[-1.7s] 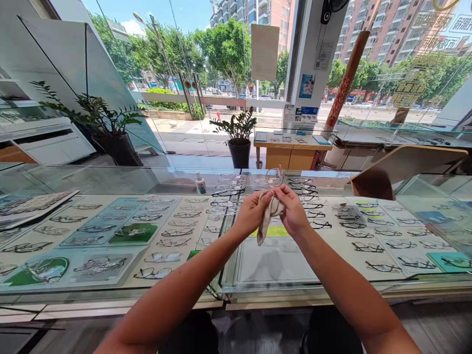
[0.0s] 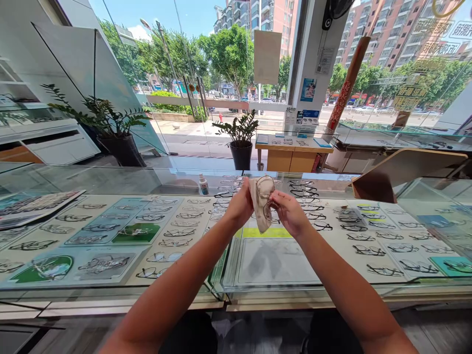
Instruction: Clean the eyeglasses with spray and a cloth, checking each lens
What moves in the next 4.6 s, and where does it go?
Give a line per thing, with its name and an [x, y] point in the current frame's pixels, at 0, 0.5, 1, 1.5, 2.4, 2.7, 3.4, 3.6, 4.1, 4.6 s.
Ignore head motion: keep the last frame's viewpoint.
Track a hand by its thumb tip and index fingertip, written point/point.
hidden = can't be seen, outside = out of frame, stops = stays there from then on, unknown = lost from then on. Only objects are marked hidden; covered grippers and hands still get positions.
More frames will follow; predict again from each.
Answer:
round thin metal-rimmed eyeglasses: [269, 201] [282, 185] [295, 181] [285, 182] [293, 141] [274, 114] [276, 118] [277, 116] [279, 114] [277, 118]
beige cleaning cloth: [261, 201] [268, 191] [256, 230] [259, 251] [259, 246] stops
left hand: [252, 176]/[268, 186] [263, 185]/[265, 188] [266, 224]/[274, 210] [277, 239]/[277, 240] [284, 158]/[268, 118] [261, 133]/[226, 96] [265, 137]/[224, 100] [266, 134]/[232, 105] [266, 132]/[243, 107] [264, 132]/[240, 105]
right hand: [272, 194]/[272, 199] [287, 185]/[285, 188] [298, 179]/[297, 184] [291, 185]/[291, 192] [306, 135]/[301, 144] [294, 147]/[323, 102] [284, 144]/[317, 106] [287, 139]/[320, 106] [292, 137]/[314, 109] [293, 137]/[309, 115]

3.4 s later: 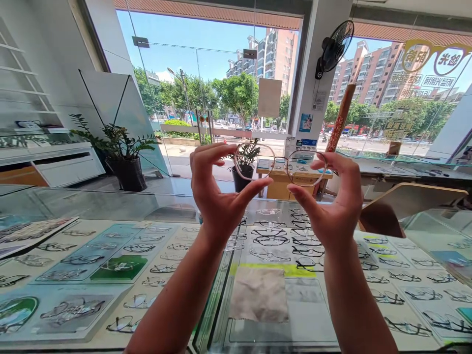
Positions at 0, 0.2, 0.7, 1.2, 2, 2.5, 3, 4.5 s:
round thin metal-rimmed eyeglasses: [281, 163] [282, 160] [284, 157] [281, 160] [280, 160] [278, 157] [275, 155] [278, 157]
left hand: [271, 179]/[235, 148] [271, 175]/[241, 150] [271, 172]/[251, 150] [269, 173]/[248, 149] [273, 176]/[251, 148] [270, 171]/[250, 145] [265, 168]/[238, 143] [272, 170]/[243, 142]
right hand: [289, 186]/[319, 155] [292, 181]/[321, 153] [296, 177]/[316, 154] [297, 177]/[311, 158] [295, 179]/[307, 159] [295, 181]/[312, 154] [298, 178]/[310, 152] [325, 167]/[315, 157]

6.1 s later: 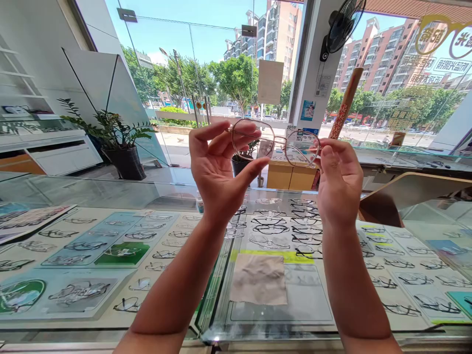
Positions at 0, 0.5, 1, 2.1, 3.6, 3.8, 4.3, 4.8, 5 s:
round thin metal-rimmed eyeglasses: [279, 144] [284, 147] [296, 148] [263, 202] [264, 203] [264, 203] hidden hidden hidden
clear-framed eyeglasses: hidden hidden hidden hidden hidden hidden [268, 203] [269, 182] [273, 177]
left hand: [274, 173]/[236, 131] [276, 165]/[237, 131] [271, 152]/[278, 160] [156, 124]/[160, 123] [140, 120]/[148, 122] [141, 123]/[148, 123] [141, 124]/[147, 124] [187, 123]/[176, 149] [213, 129]/[202, 167]
right hand: [325, 151]/[318, 146] [328, 150]/[320, 140] [291, 165]/[290, 161] [271, 204]/[272, 206] [273, 206]/[273, 208] [271, 208]/[273, 209] [271, 198]/[271, 200] [273, 181]/[271, 183] [280, 176]/[274, 177]

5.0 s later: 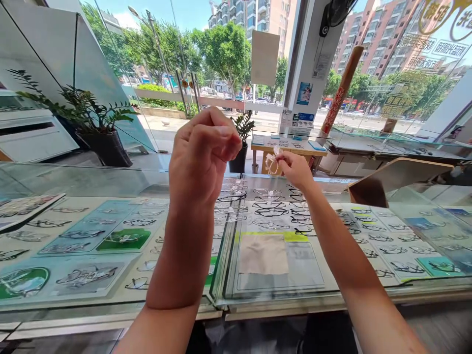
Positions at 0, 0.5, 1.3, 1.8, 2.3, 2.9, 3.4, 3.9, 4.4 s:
clear-framed eyeglasses: [273, 163] [281, 189] [274, 200] [271, 199] [273, 201] [273, 205] [284, 191] [291, 184] [299, 183]
left hand: [231, 111]/[218, 151] [264, 187]/[255, 196] [271, 199]/[260, 212] [270, 201]/[268, 204] [272, 203]/[269, 205] [249, 189]/[251, 189] [275, 210]/[278, 205] [275, 206]/[274, 203] [209, 186]/[196, 181]
right hand: [280, 162]/[274, 163] [288, 189]/[280, 187] [282, 197]/[273, 198] [278, 202]/[270, 201] [276, 199]/[275, 202] [279, 202]/[279, 205] [289, 192]/[286, 194] [297, 186]/[293, 188] [303, 186]/[300, 187]

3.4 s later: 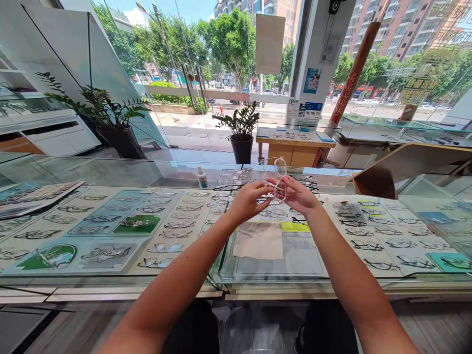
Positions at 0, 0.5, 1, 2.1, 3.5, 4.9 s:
clear-framed eyeglasses: [280, 179] [286, 171] [294, 170] [269, 189] [283, 176] [287, 173]
small spray bottle: [202, 179] [202, 179] [200, 176] [246, 180] [192, 175] [195, 181]
left hand: [270, 197]/[274, 193] [271, 194]/[270, 191] [208, 175]/[196, 170] [253, 175]/[251, 183] [201, 178]/[195, 175] [246, 226]/[248, 221]
right hand: [283, 179]/[281, 182] [291, 173]/[289, 175] [298, 172]/[296, 174] [268, 187]/[268, 191] [287, 175]/[283, 176] [291, 174]/[286, 174]

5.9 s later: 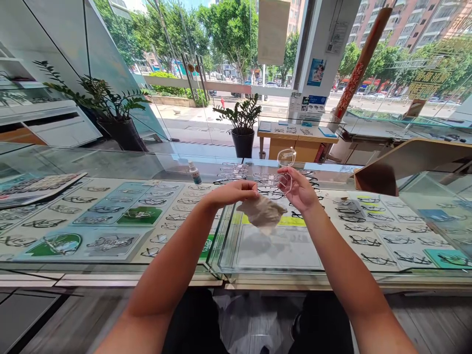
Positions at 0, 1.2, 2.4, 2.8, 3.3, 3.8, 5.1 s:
clear-framed eyeglasses: [285, 169] [278, 171] [275, 173] [275, 172] [274, 173] [272, 187] [268, 188]
beige cleaning cloth: [263, 211] [269, 197] [274, 198] [271, 196] [267, 195] [263, 182] [262, 184]
left hand: [261, 199]/[251, 199] [278, 187]/[273, 189] [274, 185]/[275, 194] [280, 199]/[278, 194] [272, 180]/[277, 185] [255, 168]/[266, 176] [267, 183]/[267, 174]
right hand: [288, 169]/[284, 170] [279, 174]/[274, 177] [277, 177]/[277, 182] [278, 176]/[278, 180] [273, 177]/[274, 182] [274, 182]/[275, 186] [270, 184]/[269, 185]

